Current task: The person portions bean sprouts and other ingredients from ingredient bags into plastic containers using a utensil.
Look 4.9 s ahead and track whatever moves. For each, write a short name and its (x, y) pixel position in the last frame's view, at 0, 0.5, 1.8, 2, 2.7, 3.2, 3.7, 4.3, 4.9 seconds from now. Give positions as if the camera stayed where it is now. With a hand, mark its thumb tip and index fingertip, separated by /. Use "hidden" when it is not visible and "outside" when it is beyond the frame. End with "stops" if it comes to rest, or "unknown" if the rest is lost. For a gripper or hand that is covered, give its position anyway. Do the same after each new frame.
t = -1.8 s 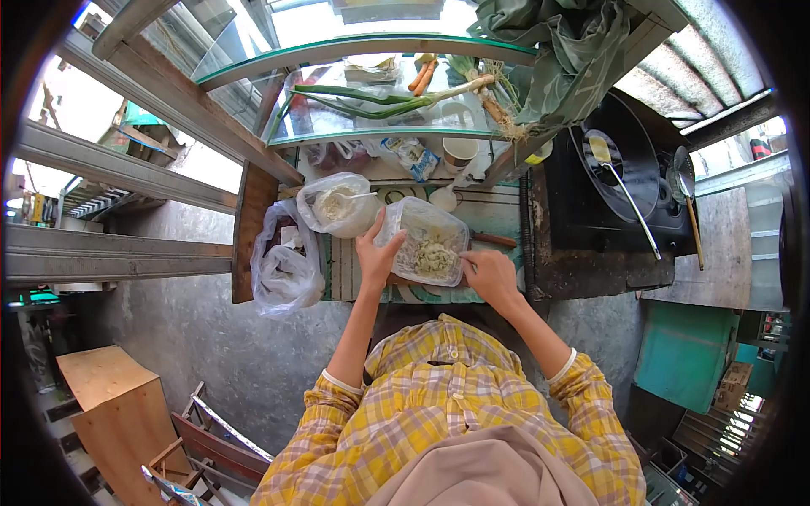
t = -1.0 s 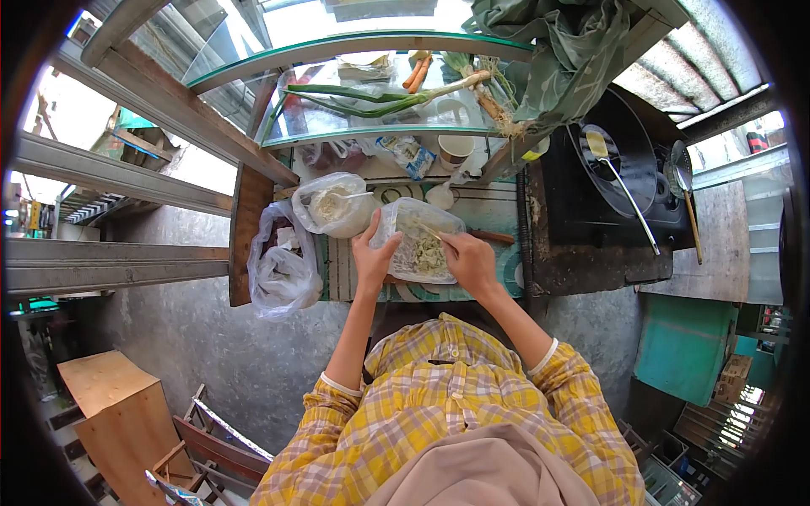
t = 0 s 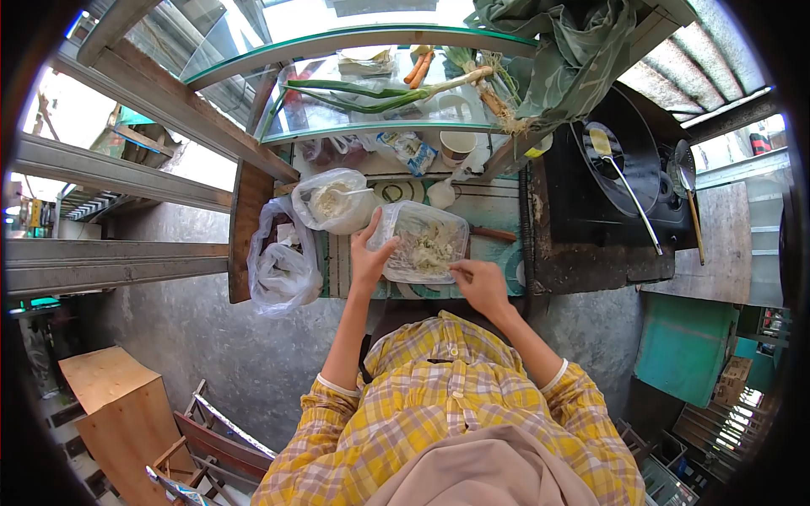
right hand: (455, 273)/(453, 267) (443, 276)/(441, 272) (454, 288)/(453, 286) (463, 285)/(462, 283) (469, 270)/(470, 268) (453, 276)/(455, 275) (461, 275)/(461, 274) (468, 266)/(468, 268) (469, 273)/(471, 274)

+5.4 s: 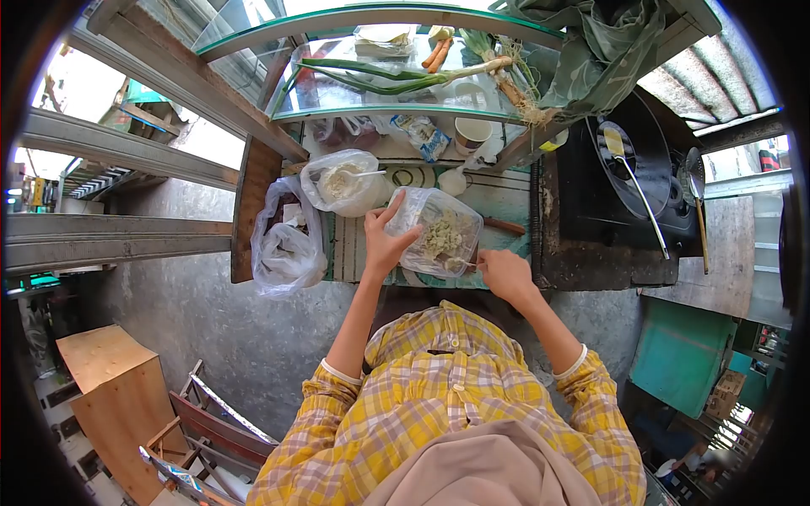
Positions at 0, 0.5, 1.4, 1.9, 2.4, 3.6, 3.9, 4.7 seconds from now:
metal spoon: (466, 263) (462, 259) (465, 255) (465, 241) (471, 228) (462, 253) (470, 238) (468, 234)
right hand: (483, 267)/(483, 265) (482, 273)/(475, 269) (476, 263)/(482, 266) (472, 246)/(477, 246) (482, 235)/(486, 233) (476, 266)/(470, 262) (480, 249)/(480, 248) (482, 244)/(476, 233)

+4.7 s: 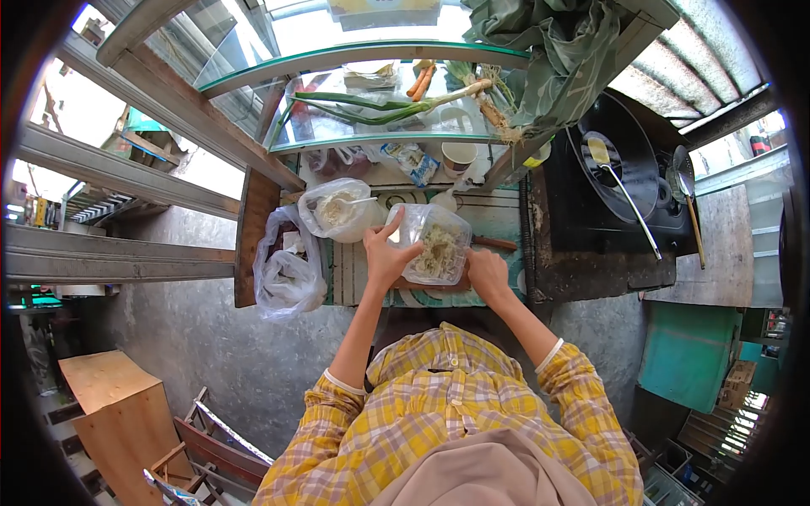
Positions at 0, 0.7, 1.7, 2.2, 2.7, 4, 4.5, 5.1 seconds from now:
metal spoon: (459, 253) (454, 276) (461, 275) (459, 258) (461, 258) (466, 280) (472, 255) (466, 258)
right hand: (474, 262)/(468, 251) (468, 288)/(462, 287) (473, 282)/(479, 284) (470, 272)/(470, 271) (478, 267)/(471, 261) (490, 293)/(480, 287) (485, 272)/(480, 263) (482, 268)/(473, 260)

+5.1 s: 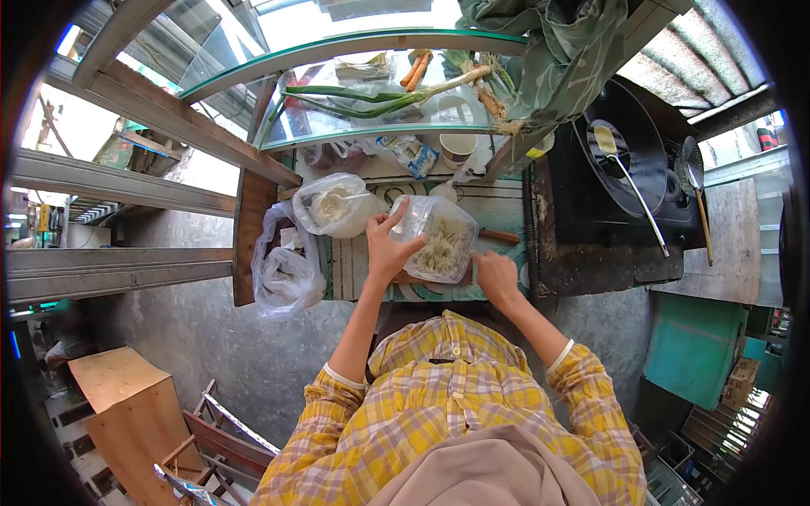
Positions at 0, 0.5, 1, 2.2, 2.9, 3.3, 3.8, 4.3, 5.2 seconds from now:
metal spoon: (466, 253) (465, 265) (462, 256) (461, 269) (453, 263) (462, 280) (459, 261) (456, 281) (463, 267)
right hand: (482, 264)/(473, 255) (492, 277)/(481, 267) (479, 271)/(471, 261) (478, 283)/(470, 273) (466, 276)/(461, 269) (479, 288)/(475, 284) (474, 274)/(470, 268) (469, 292)/(466, 288) (481, 275)/(471, 267)

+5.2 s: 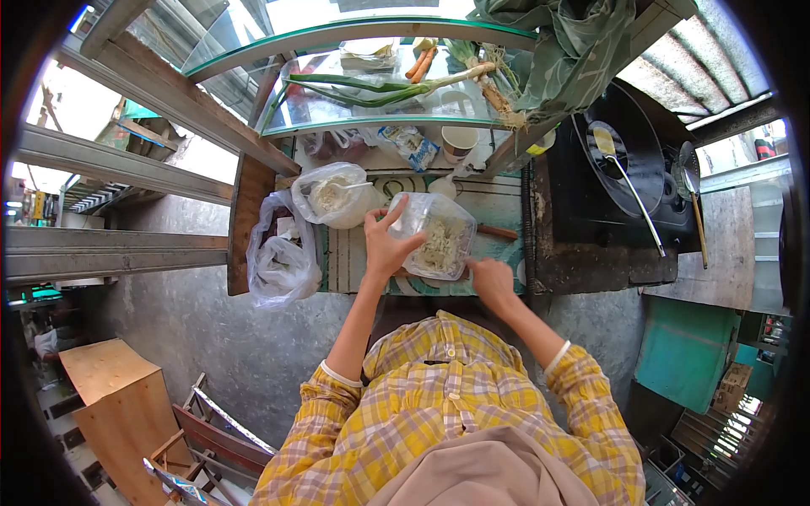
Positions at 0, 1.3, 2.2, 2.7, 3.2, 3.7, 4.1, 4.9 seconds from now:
metal spoon: (462, 261) (463, 274) (451, 271) (450, 281) (459, 264) (461, 271) (451, 274) (460, 262)
right hand: (479, 269)/(470, 261) (478, 278)/(477, 275) (454, 281)/(457, 283) (453, 289)/(458, 289) (473, 268)/(474, 269) (476, 277)/(475, 279) (465, 289)/(461, 284) (478, 272)/(469, 268)

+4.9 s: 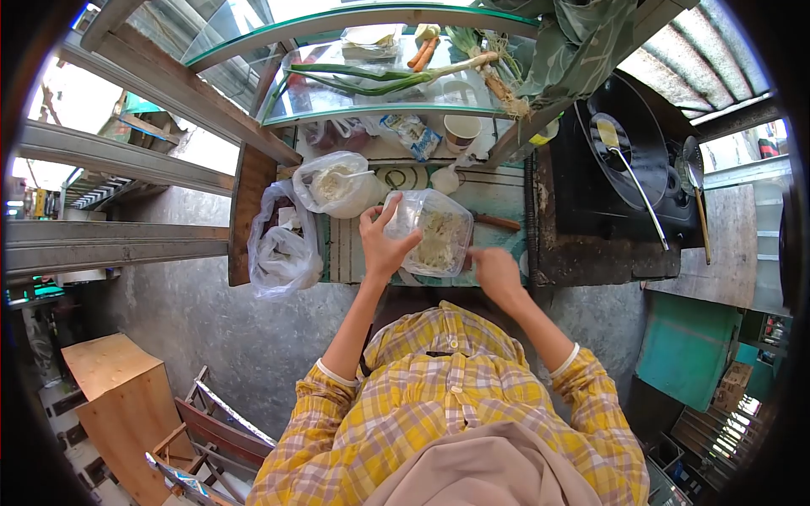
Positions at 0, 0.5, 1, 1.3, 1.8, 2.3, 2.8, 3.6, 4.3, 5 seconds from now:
metal spoon: (462, 252) (465, 254) (452, 239) (450, 249) (457, 247) (452, 272) (460, 235) (454, 245) (448, 249) (448, 243)
left hand: (417, 235)/(400, 197) (421, 233)/(403, 195) (421, 231)/(403, 191) (409, 229)/(390, 191) (403, 232)/(387, 196) (408, 232)/(390, 197) (403, 234)/(385, 196) (411, 238)/(398, 198) (412, 236)/(399, 195) (392, 232)/(373, 197)
right hand: (480, 262)/(472, 258) (481, 268)/(479, 265) (462, 246)/(463, 249) (461, 251)/(466, 256) (471, 257)/(476, 255) (460, 275)/(459, 281) (471, 241)/(471, 249) (461, 249)/(464, 254) (461, 255)/(461, 263) (461, 248)/(467, 249)

